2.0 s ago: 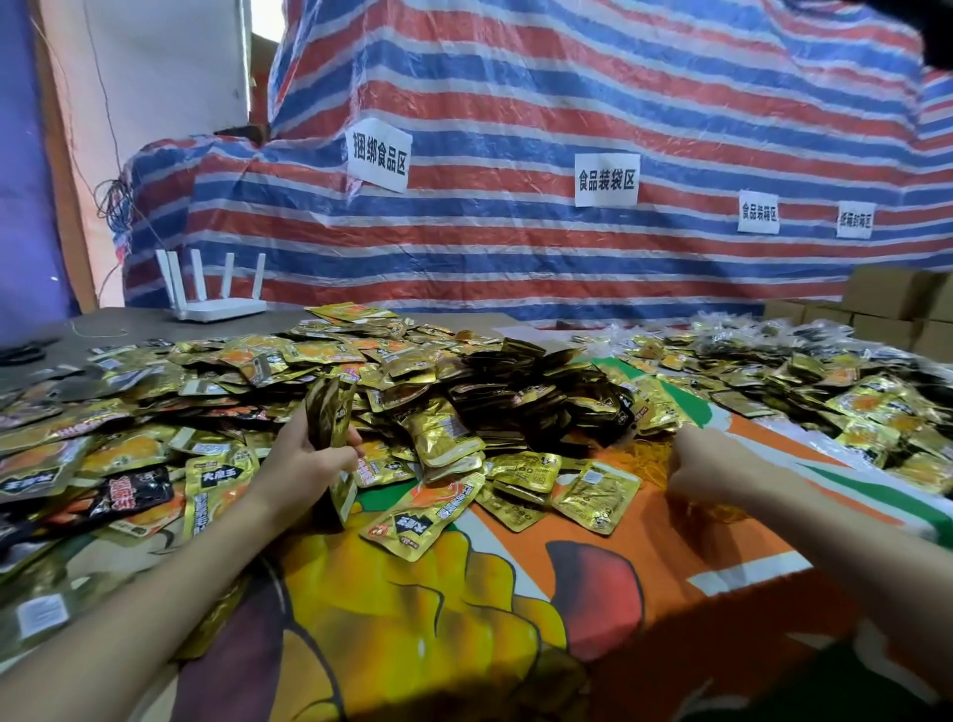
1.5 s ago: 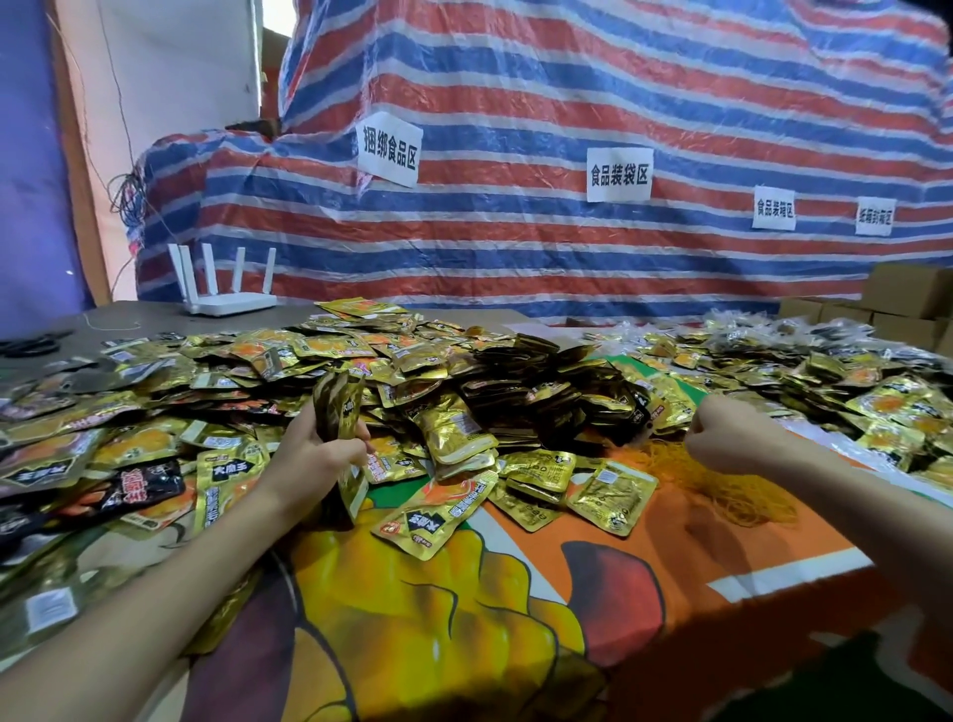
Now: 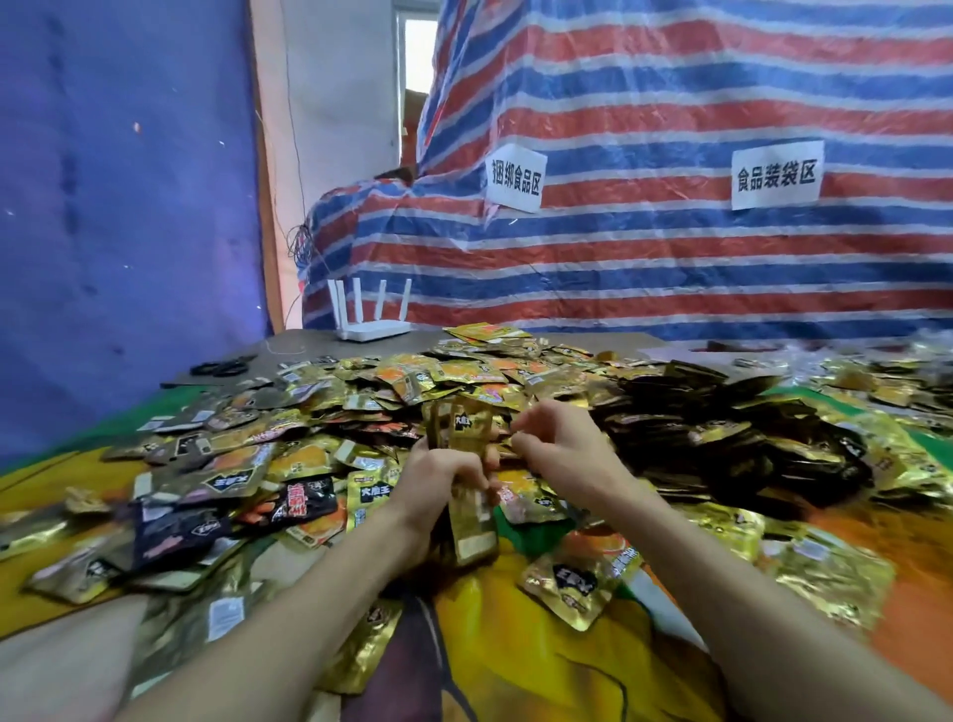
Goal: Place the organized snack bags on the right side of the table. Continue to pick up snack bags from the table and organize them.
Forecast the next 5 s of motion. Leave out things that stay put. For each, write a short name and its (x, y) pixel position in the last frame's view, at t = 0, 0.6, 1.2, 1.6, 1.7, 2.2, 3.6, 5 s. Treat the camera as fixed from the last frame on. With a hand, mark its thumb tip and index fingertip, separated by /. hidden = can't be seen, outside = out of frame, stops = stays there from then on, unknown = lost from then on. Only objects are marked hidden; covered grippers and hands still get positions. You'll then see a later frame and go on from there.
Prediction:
stack of gold snack bags: (465, 473) (457, 474) (437, 435) (460, 441) (460, 441) (465, 447) (584, 380) (584, 380)
yellow rubber band: (503, 435) (533, 428) (457, 446) (452, 448) hidden hidden hidden hidden
left hand: (487, 485)/(502, 460) (468, 468)/(492, 445) (425, 394)/(424, 417) (444, 391)/(496, 422) (445, 395)/(499, 428) (467, 402)/(496, 421) (421, 463)/(346, 442) (423, 477)/(389, 462)
right hand: (512, 433)/(511, 427) (558, 411)/(526, 387) (444, 479)/(459, 413) (437, 482)/(461, 415) (437, 483)/(458, 421) (440, 510)/(469, 417) (467, 434)/(476, 389) (516, 391)/(515, 380)

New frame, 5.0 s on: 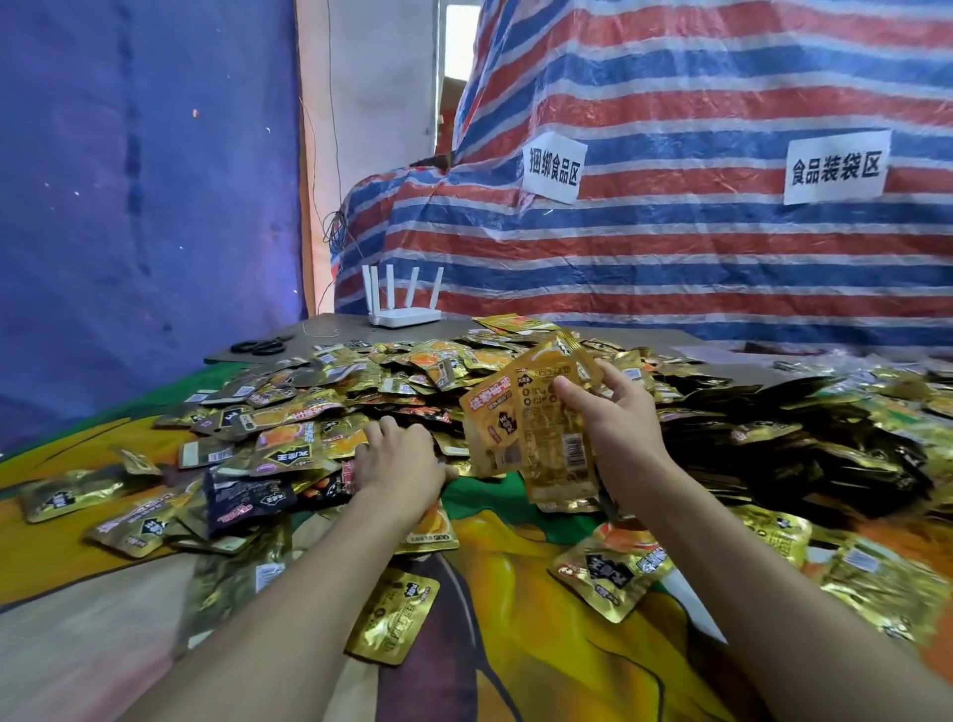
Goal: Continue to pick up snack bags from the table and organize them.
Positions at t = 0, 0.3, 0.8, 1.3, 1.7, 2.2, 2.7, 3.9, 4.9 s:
stack of gold snack bags: (542, 421) (543, 422) (553, 434) (549, 433) (533, 447) (520, 461) (492, 427) (524, 441) (504, 437)
left hand: (456, 462)/(422, 445) (430, 405)/(421, 413) (441, 418)/(421, 409) (453, 492)/(388, 440) (455, 415)/(428, 404) (537, 446)/(526, 414) (496, 420)/(471, 384) (553, 469)/(538, 416) (531, 476)/(523, 431)
right hand: (556, 381)/(555, 369) (562, 382)/(557, 376) (574, 384)/(589, 367) (562, 382)/(570, 352) (537, 396)/(534, 357) (524, 390)/(540, 362) (515, 400)/(505, 412) (547, 368)/(498, 403) (821, 486)/(803, 490)

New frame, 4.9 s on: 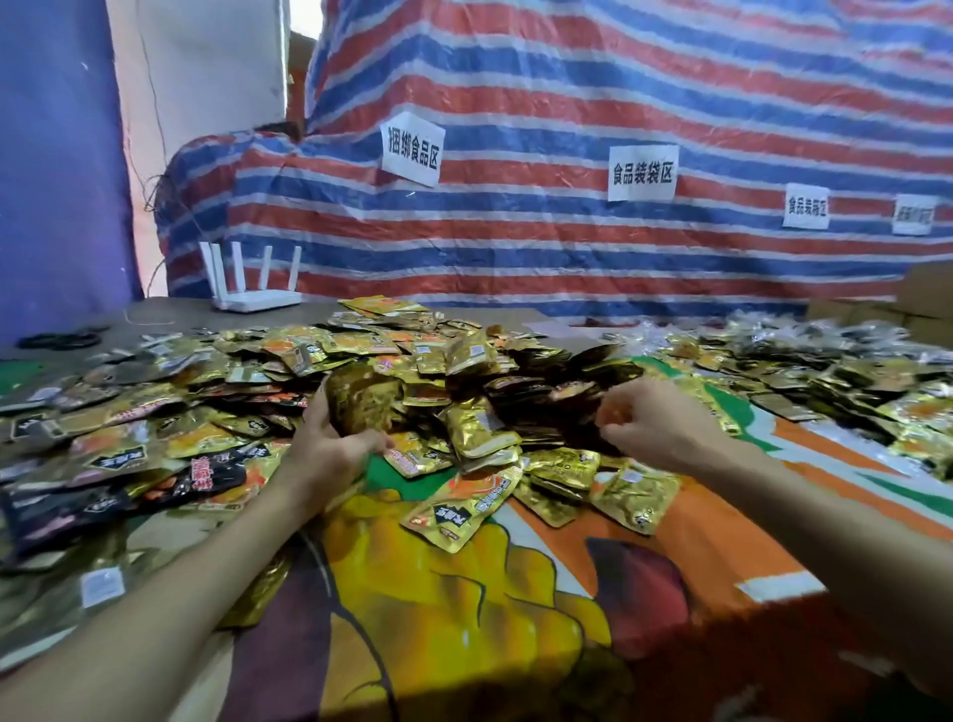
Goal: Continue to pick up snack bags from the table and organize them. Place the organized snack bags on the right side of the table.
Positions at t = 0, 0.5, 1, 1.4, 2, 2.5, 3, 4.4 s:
stack of gold snack bags: (359, 414) (355, 415) (354, 415) (354, 412) (355, 414) (352, 416) (332, 421) (327, 422)
yellow rubber band: hidden hidden hidden hidden hidden (609, 395) (389, 401) (388, 416)
left hand: (386, 446)/(376, 407) (384, 443)/(380, 419) (368, 442)/(371, 421) (371, 442)/(373, 419) (381, 441)/(383, 422) (379, 442)/(390, 419) (357, 413)/(390, 406) (349, 406)/(379, 385)
right hand: (601, 426)/(589, 430) (708, 483)/(710, 491) (735, 454)/(739, 452) (719, 453)/(733, 450) (731, 454)/(724, 446) (619, 400)/(622, 392) (391, 405)/(406, 397) (399, 420)/(396, 423)

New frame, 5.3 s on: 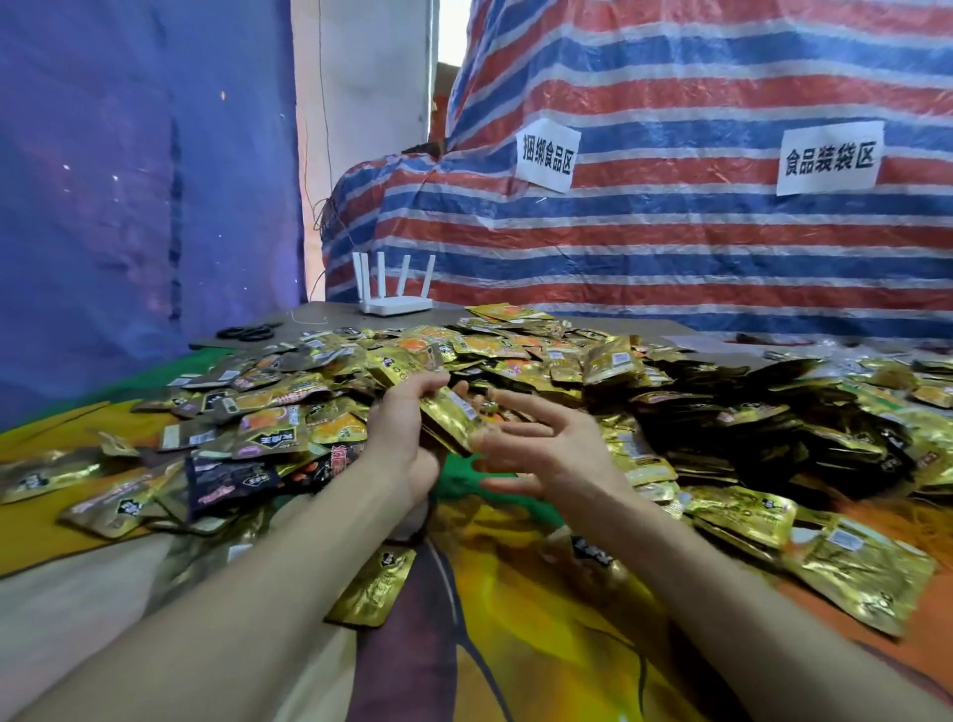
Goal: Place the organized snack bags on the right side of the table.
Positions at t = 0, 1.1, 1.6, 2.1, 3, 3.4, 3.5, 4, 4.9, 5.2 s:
stack of gold snack bags: (435, 405) (481, 397) (493, 432) (480, 461) (463, 435) (470, 418) (475, 415) (485, 440) (651, 353) (655, 354)
yellow rubber band: (465, 417) hidden hidden (477, 455) (454, 414) hidden hidden hidden hidden hidden
left hand: (453, 383)/(453, 383) (505, 376)/(528, 394) (490, 392)/(494, 373) (476, 407)/(492, 401) (454, 373)/(482, 389) (458, 368)/(473, 373) (456, 366)/(474, 370) (467, 377)/(506, 383) (483, 400)/(486, 389) (426, 411)/(439, 379)
right hand: (471, 443)/(488, 388) (465, 454)/(489, 387) (484, 398)/(499, 391) (497, 452)/(501, 458) (497, 436)/(484, 439) (493, 434)/(480, 434) (488, 428)/(481, 432) (493, 414)/(484, 425) (646, 337)/(685, 341) (590, 325)/(622, 309)

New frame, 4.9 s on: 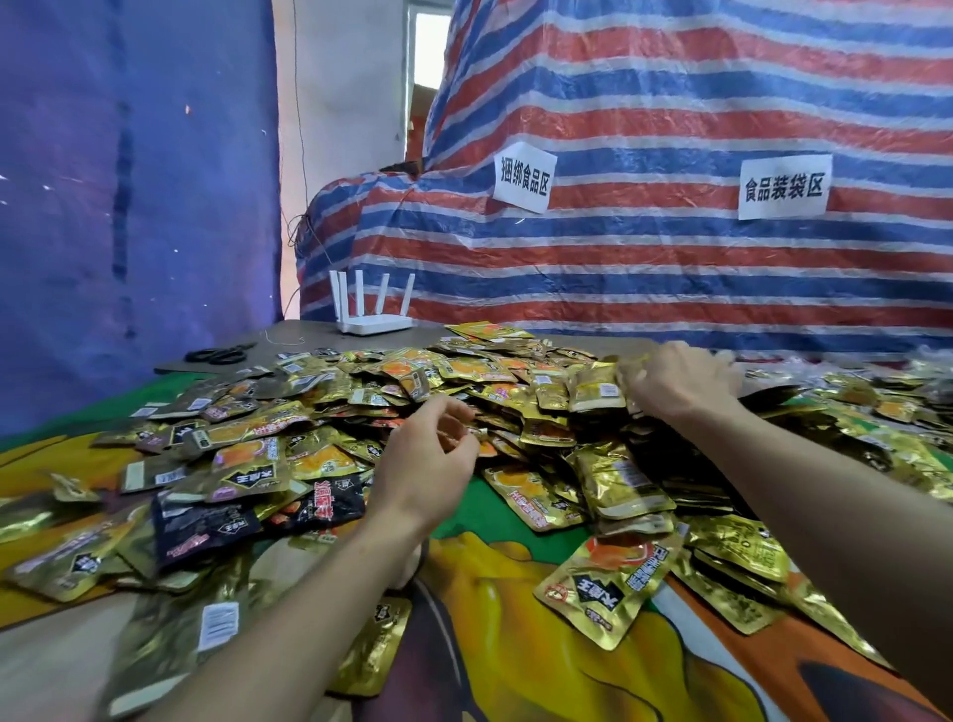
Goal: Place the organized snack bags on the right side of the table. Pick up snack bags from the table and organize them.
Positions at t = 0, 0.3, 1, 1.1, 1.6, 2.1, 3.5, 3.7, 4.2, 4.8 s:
stack of gold, orange and black snack bags: hidden hidden hidden hidden (463, 407) (512, 433) (504, 460) (512, 472) (496, 455) (519, 446)
left hand: (477, 431)/(479, 420) (416, 443)/(430, 409) (272, 501)/(280, 477) (273, 475)/(292, 459) (269, 388)/(297, 354) (343, 340)/(346, 316) (555, 472)/(509, 424) (553, 501)/(517, 443) (522, 490)/(512, 407) (554, 499)/(534, 394)
right hand: (635, 362)/(672, 366) (582, 352)/(612, 335) (459, 444)/(449, 446) (455, 438)/(447, 446) (501, 372)/(499, 353) (546, 380)/(542, 373) (532, 417)/(518, 402) (523, 420)/(513, 402) (517, 419)/(492, 398) (531, 446)/(532, 415)

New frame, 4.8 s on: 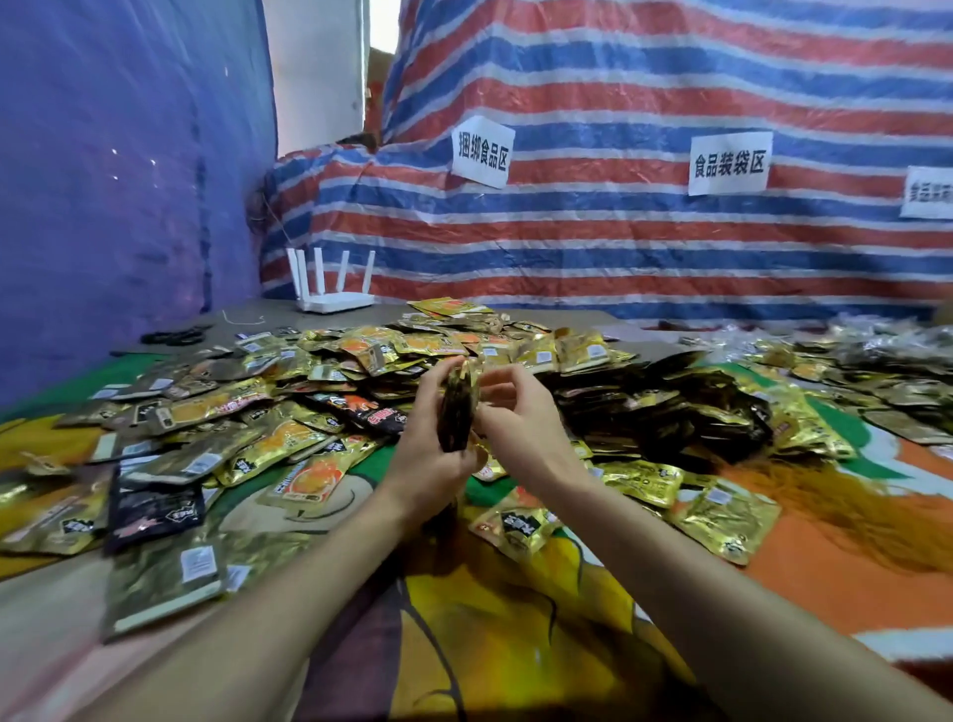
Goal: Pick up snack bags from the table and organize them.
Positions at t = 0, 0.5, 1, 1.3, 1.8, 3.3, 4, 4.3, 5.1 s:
stack of gold, orange and black snack bags: (457, 409) (498, 427) (486, 429) (464, 441) (430, 424) (423, 430) (405, 397) (422, 400) (444, 420)
yellow rubber band: hidden hidden hidden (712, 417) (466, 401) (458, 420) (418, 405) (425, 404) (442, 402)
left hand: (486, 452)/(471, 364) (512, 480)/(524, 374) (505, 474)/(520, 368) (491, 464)/(493, 376) (448, 432)/(460, 433) (441, 422)/(472, 413) (398, 363)/(384, 374) (421, 362)/(433, 380) (439, 375)/(480, 389)
right hand: (467, 409)/(469, 382) (786, 473)/(773, 479) (778, 491)/(775, 491) (728, 416)/(734, 435) (473, 387)/(466, 402) (479, 402)/(473, 361) (404, 430)/(421, 372) (409, 427)/(430, 370) (493, 395)/(471, 409)

